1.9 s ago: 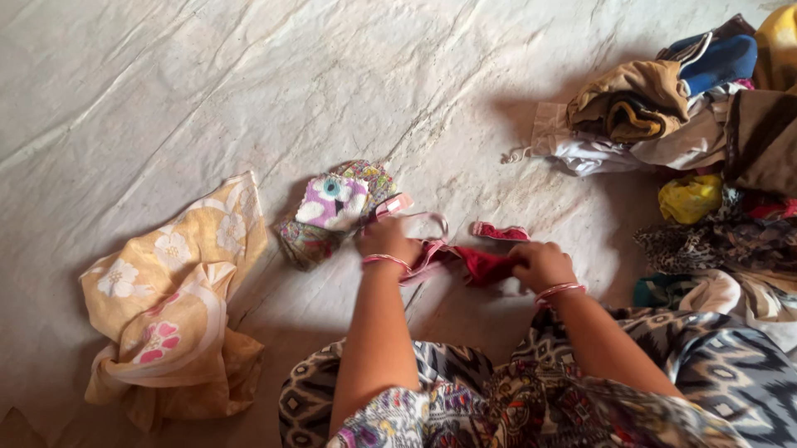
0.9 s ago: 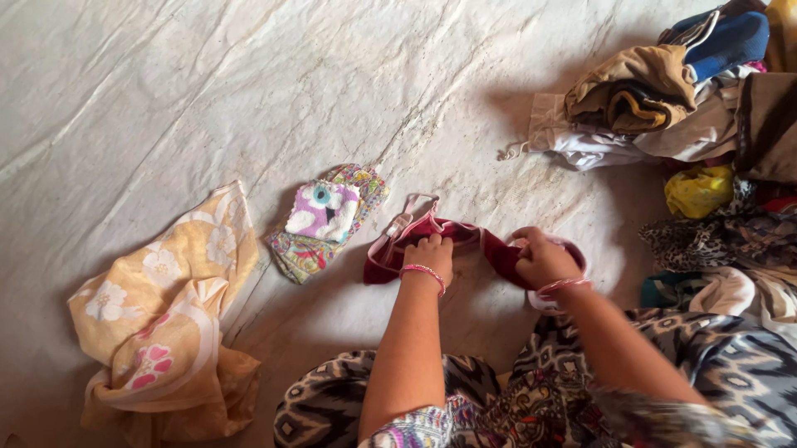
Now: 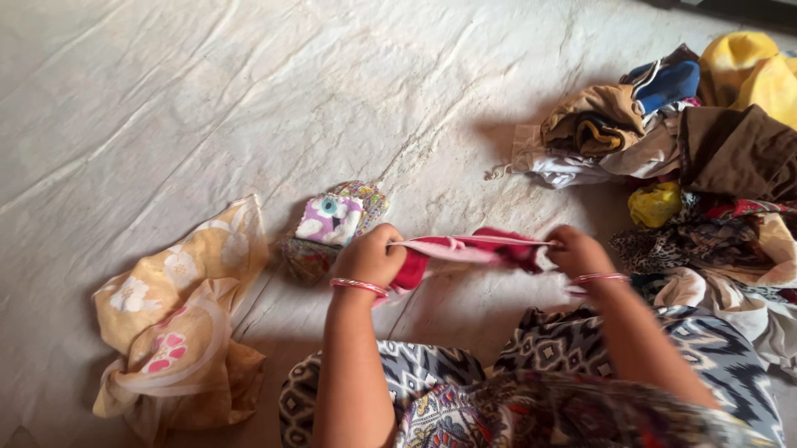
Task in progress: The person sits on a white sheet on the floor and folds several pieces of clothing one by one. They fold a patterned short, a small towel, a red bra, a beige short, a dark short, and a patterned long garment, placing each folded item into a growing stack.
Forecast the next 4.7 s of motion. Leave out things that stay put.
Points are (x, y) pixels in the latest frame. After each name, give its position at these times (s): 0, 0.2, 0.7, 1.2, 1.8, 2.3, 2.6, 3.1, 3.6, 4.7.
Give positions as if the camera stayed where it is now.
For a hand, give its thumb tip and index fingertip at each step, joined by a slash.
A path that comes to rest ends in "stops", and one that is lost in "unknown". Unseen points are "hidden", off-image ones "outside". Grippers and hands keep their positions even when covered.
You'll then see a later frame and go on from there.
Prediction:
red bra with pink trim: (471, 250) (476, 268) (448, 272) (467, 261) (499, 271) (480, 277) (489, 264) (495, 285) (485, 308) (497, 306)
left hand: (404, 246)/(401, 245) (420, 259)/(411, 259) (445, 266)/(438, 261) (383, 251)/(373, 249) (357, 253)/(353, 256) (430, 318)/(427, 310) (395, 245)/(396, 245) (407, 245)/(395, 238) (446, 252)/(445, 258) (485, 254)/(484, 241)
right hand: (545, 254)/(545, 241) (575, 239)/(577, 232) (465, 277)/(470, 252) (553, 257)/(555, 250) (607, 233)/(606, 223) (530, 283)/(523, 265) (584, 271)/(569, 269) (578, 242)/(574, 227) (530, 283)/(518, 275) (531, 268)/(521, 268)

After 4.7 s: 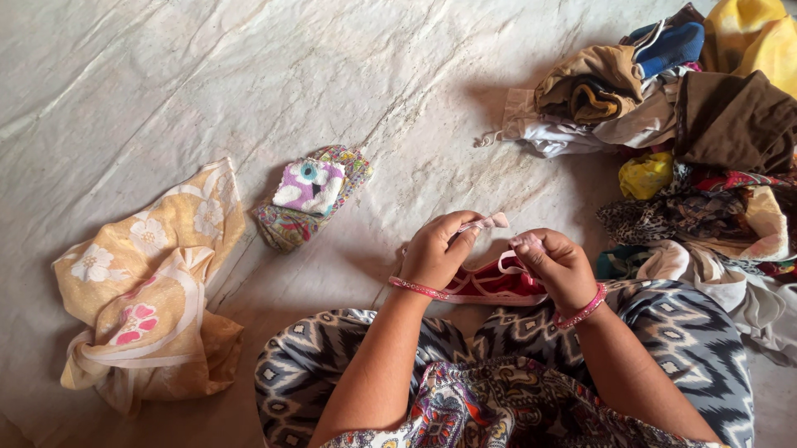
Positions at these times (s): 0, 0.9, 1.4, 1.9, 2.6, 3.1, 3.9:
red bra with pink trim: (488, 285) (507, 279) (500, 283) (495, 284) stops
left hand: (478, 231)/(477, 217) (491, 262)/(494, 257) (494, 259)/(487, 256) (488, 257)/(481, 257) (482, 254)/(478, 252) (483, 258)/(479, 256) (482, 261)/(498, 253)
right hand: (525, 247)/(513, 246) (524, 255)/(518, 242) (516, 260)/(513, 246) (512, 266)/(511, 252) (511, 270)/(510, 257) (510, 268)/(507, 254) (506, 277)/(506, 261)

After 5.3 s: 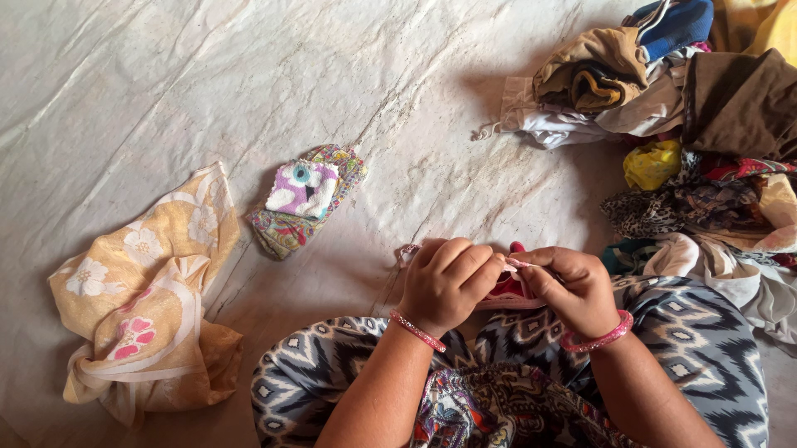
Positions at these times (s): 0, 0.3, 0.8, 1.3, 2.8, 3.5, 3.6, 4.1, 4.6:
red bra with pink trim: (508, 287) (514, 289) (495, 290) (488, 291) (449, 170) (454, 244) (457, 241) stops
left hand: (496, 268)/(499, 260) (497, 270)/(500, 266) (486, 260)/(489, 258) (479, 257)/(494, 255) (341, 189)/(332, 163) (381, 250)/(361, 238) (381, 231)/(363, 224) (406, 235)/(384, 215) (373, 244)/(356, 238)
right hand: (529, 271)/(514, 262) (524, 270)/(515, 259) (506, 274)/(503, 262) (504, 277)/(501, 265) (573, 159)/(576, 137) (522, 237)/(557, 212) (523, 233)/(555, 196) (504, 207)/(524, 178) (530, 265)/(542, 214)

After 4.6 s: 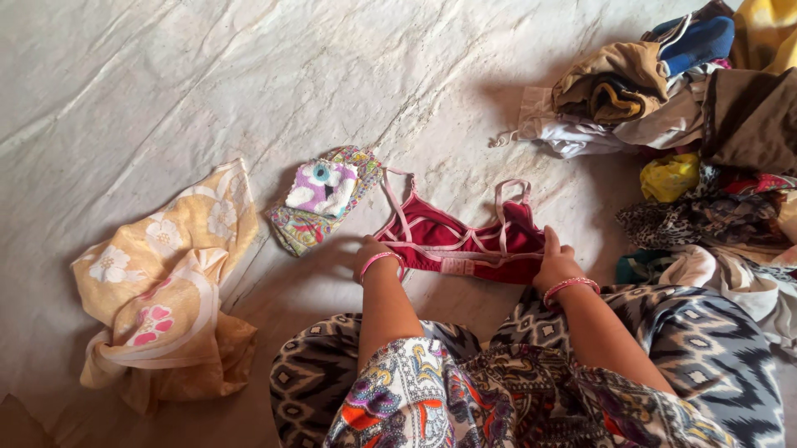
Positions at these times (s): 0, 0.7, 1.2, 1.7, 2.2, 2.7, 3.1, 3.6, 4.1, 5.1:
red bra with pink trim: (463, 246) (477, 237) (493, 270) (509, 259) (499, 261) (454, 255) (467, 268) (482, 238) (475, 229) (477, 224)
left hand: (384, 250)/(367, 244) (374, 217)/(374, 227) (443, 210)/(428, 198) (506, 228)/(500, 215) (483, 242)/(491, 220) (456, 202)/(444, 192) (469, 217)/(462, 208) (455, 221)/(454, 200) (448, 266)/(453, 260) (468, 230)/(451, 223)
right hand: (540, 276)/(552, 226) (576, 234)/(608, 211) (549, 230)/(558, 200) (517, 212)/(521, 192) (518, 230)/(516, 187) (512, 253)/(505, 243) (487, 272)/(476, 246) (524, 240)/(527, 230) (519, 239)/(510, 229) (479, 260)/(475, 237)

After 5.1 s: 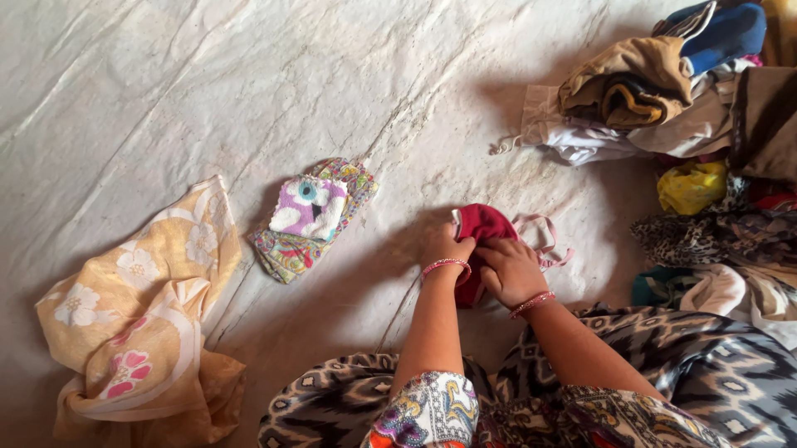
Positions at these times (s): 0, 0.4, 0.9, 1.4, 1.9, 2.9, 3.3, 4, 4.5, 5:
red bra with pink trim: (481, 234) (475, 234) (470, 235) (498, 273) (482, 252) (480, 259) (477, 257) (484, 258) (361, 193) (298, 187)
left hand: (470, 240)/(452, 231) (456, 243)/(441, 237) (474, 257)/(483, 243) (494, 223)/(499, 236) (466, 247)/(460, 247) (470, 274)/(469, 264) (465, 229)/(465, 249) (478, 236)/(471, 240) (229, 220)/(237, 214) (316, 204)/(304, 192)
right hand: (483, 274)/(478, 249) (472, 287)/(472, 252) (508, 267)/(522, 241) (507, 257)/(516, 234) (483, 288)/(478, 269) (490, 266)/(493, 256) (489, 261)/(490, 248) (483, 262)/(486, 246) (382, 196)/(369, 177) (333, 231)/(314, 202)

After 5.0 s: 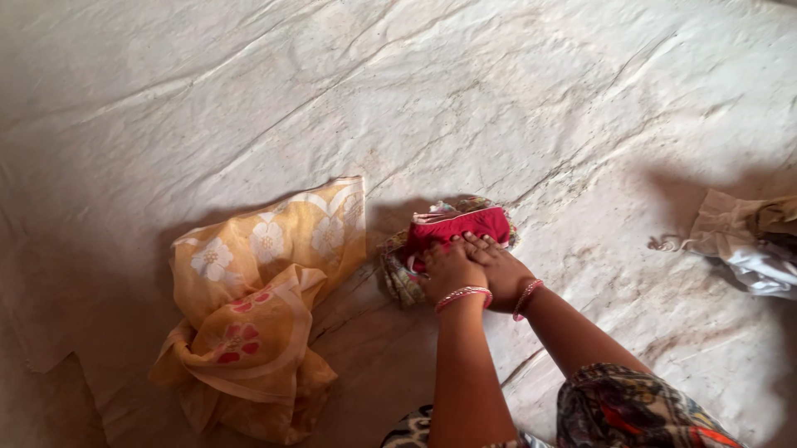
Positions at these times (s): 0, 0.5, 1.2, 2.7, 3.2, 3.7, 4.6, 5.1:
beige shorts: (778, 218) (778, 218) (778, 218) (542, 304) (551, 302) (612, 347) (625, 337) (616, 337)
left hand: (465, 252)/(453, 235) (458, 264)/(416, 236) (501, 271)/(472, 237) (584, 317)/(552, 280) (565, 326)/(570, 309) (679, 315)/(675, 297) (563, 351)/(572, 320) (569, 349)/(546, 307)
right hand: (467, 283)/(459, 248) (461, 265)/(479, 220) (720, 300)/(732, 283) (644, 358)/(652, 339) (607, 392)/(617, 382) (683, 367)/(700, 335) (685, 445)/(686, 419) (621, 356)/(642, 322)

